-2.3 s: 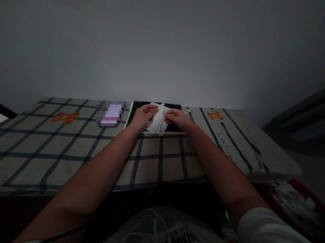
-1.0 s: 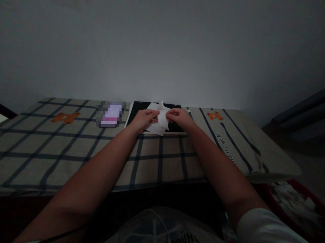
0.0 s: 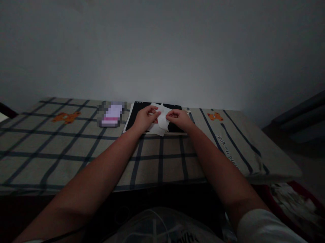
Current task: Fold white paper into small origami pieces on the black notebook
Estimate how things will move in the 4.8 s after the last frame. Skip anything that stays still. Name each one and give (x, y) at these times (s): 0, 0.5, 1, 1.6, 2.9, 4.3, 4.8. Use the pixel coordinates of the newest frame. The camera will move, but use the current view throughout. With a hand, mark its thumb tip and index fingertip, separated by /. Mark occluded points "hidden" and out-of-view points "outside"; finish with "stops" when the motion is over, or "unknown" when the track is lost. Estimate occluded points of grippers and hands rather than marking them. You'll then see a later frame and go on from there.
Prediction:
folded white origami paper: (162, 119) (164, 123) (163, 125) (162, 125) (161, 125) (160, 126) (162, 121)
left hand: (161, 114)/(159, 110) (164, 113)/(163, 116) (164, 113)/(163, 115) (164, 113)/(163, 115) (163, 113)/(162, 114) stops
right hand: (166, 118)/(167, 118) (167, 111)/(166, 111) (165, 112)/(165, 114) (165, 112)/(165, 114) (165, 112)/(165, 115) (161, 117)/(161, 119) (166, 112)/(166, 112)

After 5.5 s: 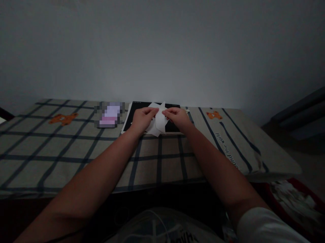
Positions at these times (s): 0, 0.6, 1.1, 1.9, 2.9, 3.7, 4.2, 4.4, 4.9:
folded white origami paper: (160, 119) (161, 118) (163, 117) (164, 115) (159, 107) (161, 106) (157, 107) (160, 116) (161, 117)
left hand: (159, 109)/(158, 112) (159, 109)/(158, 113) (162, 113)/(159, 116) (164, 118)/(160, 120) (158, 112)/(156, 113) (161, 114)/(158, 115) (159, 112)/(157, 115) (157, 114)/(157, 112) (158, 116)/(157, 116)
right hand: (162, 112)/(164, 114) (162, 114)/(163, 117) (164, 113)/(164, 115) (165, 110)/(166, 112) (163, 114)/(163, 114) (163, 115)/(164, 118) (164, 116)/(164, 117) (165, 116)/(165, 118) (160, 121)/(163, 123)

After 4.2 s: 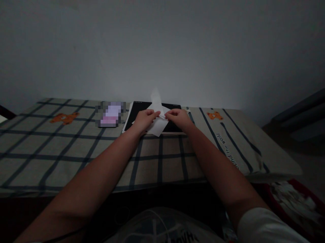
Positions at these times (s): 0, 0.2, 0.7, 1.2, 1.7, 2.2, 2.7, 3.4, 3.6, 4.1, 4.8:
folded white origami paper: (158, 107) (161, 116) (162, 117) (161, 115) (159, 115) (160, 118) stops
left hand: (160, 112)/(157, 115) (158, 114)/(158, 112) (159, 116)/(158, 116) (161, 119)/(160, 118) (160, 116)/(158, 116) (160, 114)/(160, 108) (162, 116)/(162, 111) (163, 114)/(161, 114) (162, 114)/(161, 115) stops
right hand: (165, 116)/(165, 117) (166, 116)/(165, 118) (161, 121)/(163, 123) (163, 121)/(164, 123) (166, 119)/(165, 119) (167, 114)/(164, 113) (165, 113)/(163, 110) (164, 113)/(163, 105) (164, 113)/(163, 107) (166, 112)/(165, 113) (165, 110)/(166, 115)

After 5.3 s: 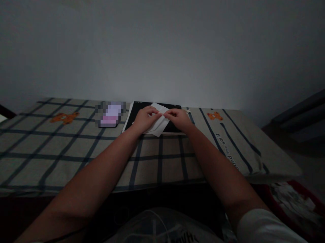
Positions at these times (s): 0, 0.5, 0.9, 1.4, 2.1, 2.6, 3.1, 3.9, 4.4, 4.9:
folded white origami paper: (160, 120) (159, 121) (158, 119) (159, 119) (161, 118) (162, 116) (162, 114) (162, 111) stops
left hand: (161, 114)/(159, 116) (162, 114)/(159, 111) (161, 115)/(160, 107) (161, 113)/(160, 115) (162, 114)/(160, 116) (162, 116)/(160, 117) (162, 116)/(160, 116) (162, 117)/(159, 118) (165, 118)/(161, 121) (159, 107)/(160, 107)
right hand: (163, 115)/(164, 117) (163, 115)/(164, 117) (164, 113)/(165, 111) (164, 114)/(164, 116) (165, 115)/(165, 117) (165, 116)/(165, 117) (165, 116)/(165, 117) (164, 118)/(165, 118) (166, 111)/(168, 112) (165, 110)/(169, 111)

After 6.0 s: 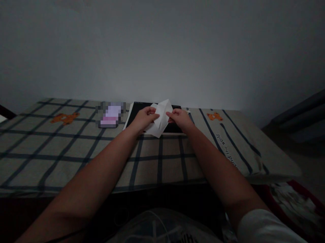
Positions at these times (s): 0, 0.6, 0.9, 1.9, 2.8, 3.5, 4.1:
folded white origami paper: (162, 115) (162, 118) (162, 119) (162, 117) (161, 123) stops
left hand: (160, 116)/(158, 112) (161, 119)/(158, 113) (161, 120)/(158, 113) (160, 120)/(158, 111) (162, 124)/(161, 123) stops
right hand: (165, 113)/(170, 116) (167, 110)/(169, 116) (169, 111)/(169, 114) (168, 112)/(168, 115) (165, 122)/(169, 125) (165, 124)/(165, 122) (165, 124)/(165, 121)

